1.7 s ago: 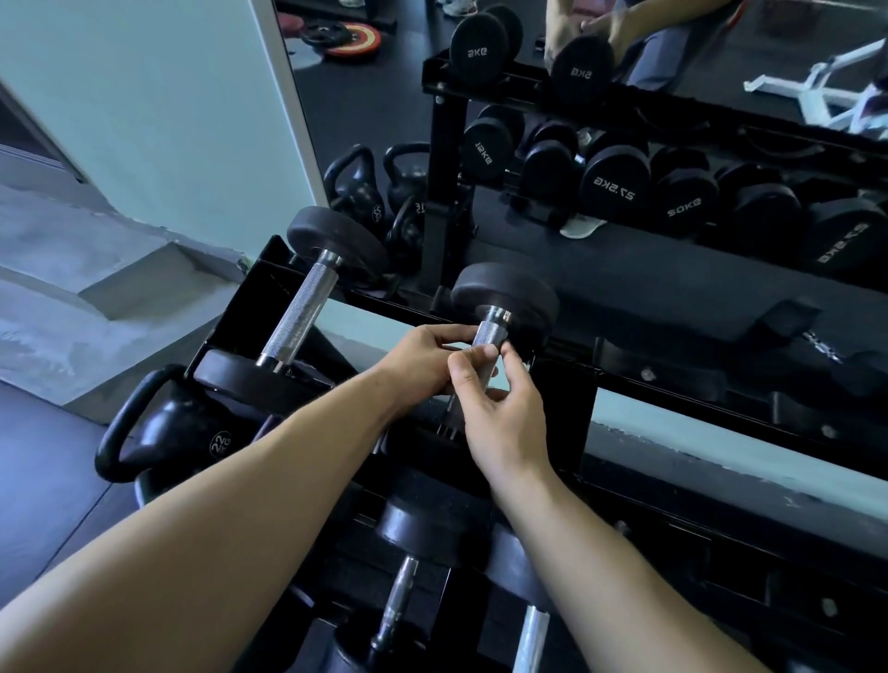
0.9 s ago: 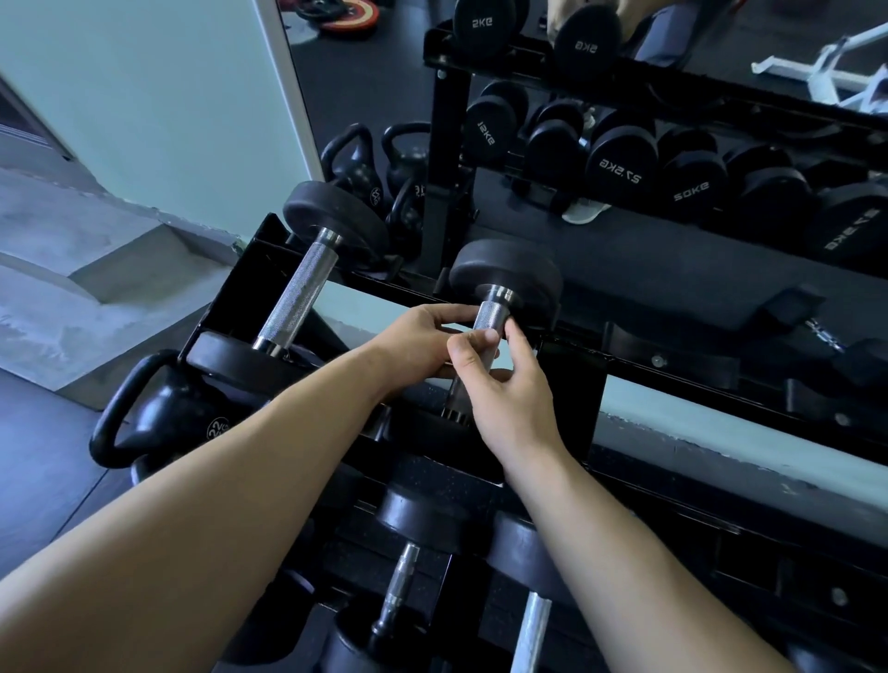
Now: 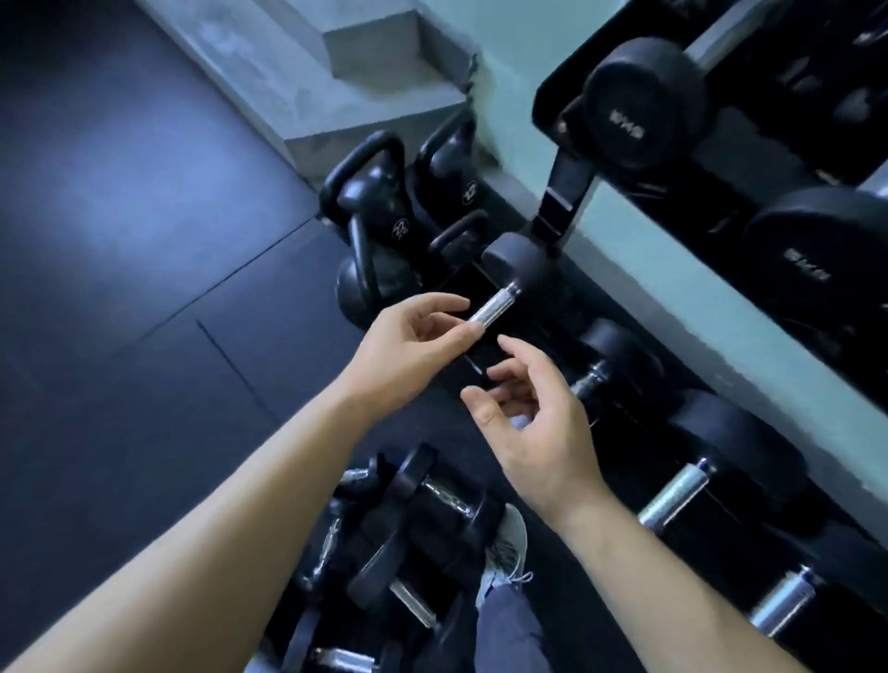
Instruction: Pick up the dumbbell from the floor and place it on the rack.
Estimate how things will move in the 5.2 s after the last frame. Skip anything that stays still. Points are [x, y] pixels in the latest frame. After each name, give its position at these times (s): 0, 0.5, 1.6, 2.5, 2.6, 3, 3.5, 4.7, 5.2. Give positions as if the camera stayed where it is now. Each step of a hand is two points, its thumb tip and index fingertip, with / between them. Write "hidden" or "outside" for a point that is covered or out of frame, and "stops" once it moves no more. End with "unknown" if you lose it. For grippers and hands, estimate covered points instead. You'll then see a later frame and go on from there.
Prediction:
tiny black dumbbell with contoured chrome handle: [354, 476] [354, 476] [346, 470] [340, 453] [332, 454] [313, 461] [610, 479] outside outside
left hand: [486, 329]/[475, 315] [306, 508]/[301, 509] [330, 462]/[339, 471] [326, 440]/[330, 438] [318, 439]/[322, 436] [304, 433]/[307, 431] [670, 435]/[668, 439] outside outside
right hand: [467, 395]/[487, 339] [333, 518]/[342, 484] [333, 479]/[330, 464] [324, 461]/[319, 440] [315, 461]/[309, 437] [268, 472]/[290, 427] [597, 484]/[641, 414] outside outside

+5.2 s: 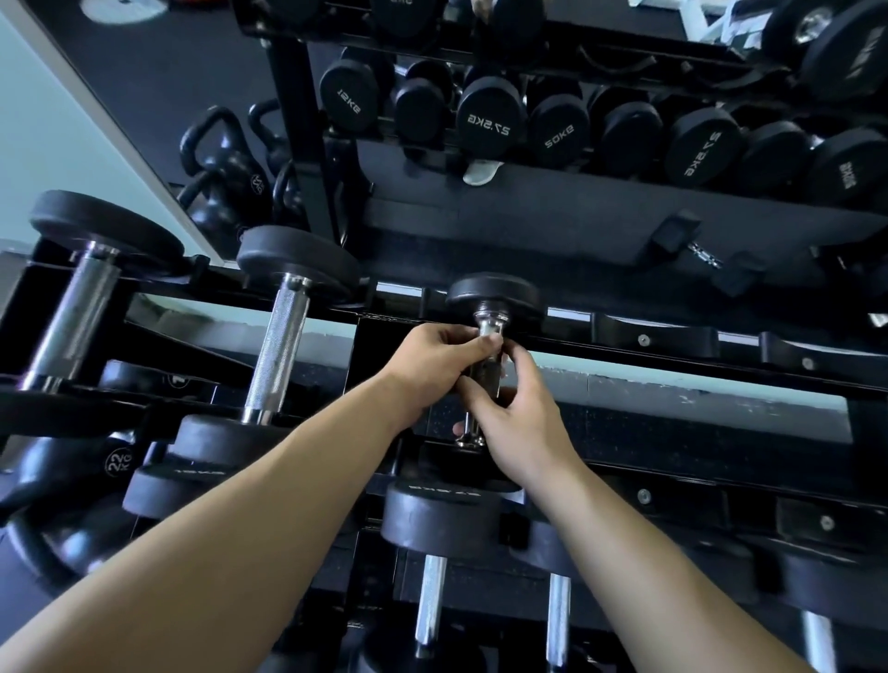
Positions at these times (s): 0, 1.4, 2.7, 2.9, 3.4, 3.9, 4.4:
left hand: [497, 339]/[499, 350] outside outside outside outside outside outside
right hand: [460, 374]/[485, 337] outside outside outside outside outside outside

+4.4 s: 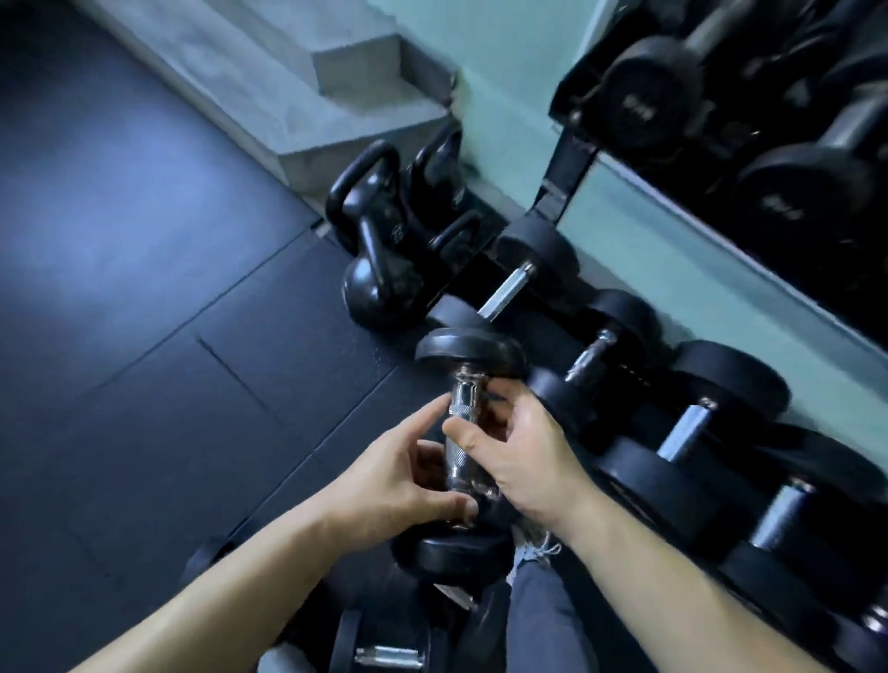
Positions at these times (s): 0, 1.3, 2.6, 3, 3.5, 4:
tiny black dumbbell with contoured chrome handle: [463, 444] outside outside stops
left hand: [472, 505]/[469, 390] outside outside [482, 564]/[461, 522] [310, 613]/[301, 611] [234, 571]/[238, 575]
right hand: [444, 424]/[462, 391] outside outside [487, 559]/[489, 516] [325, 597]/[328, 572] [247, 583]/[256, 559]

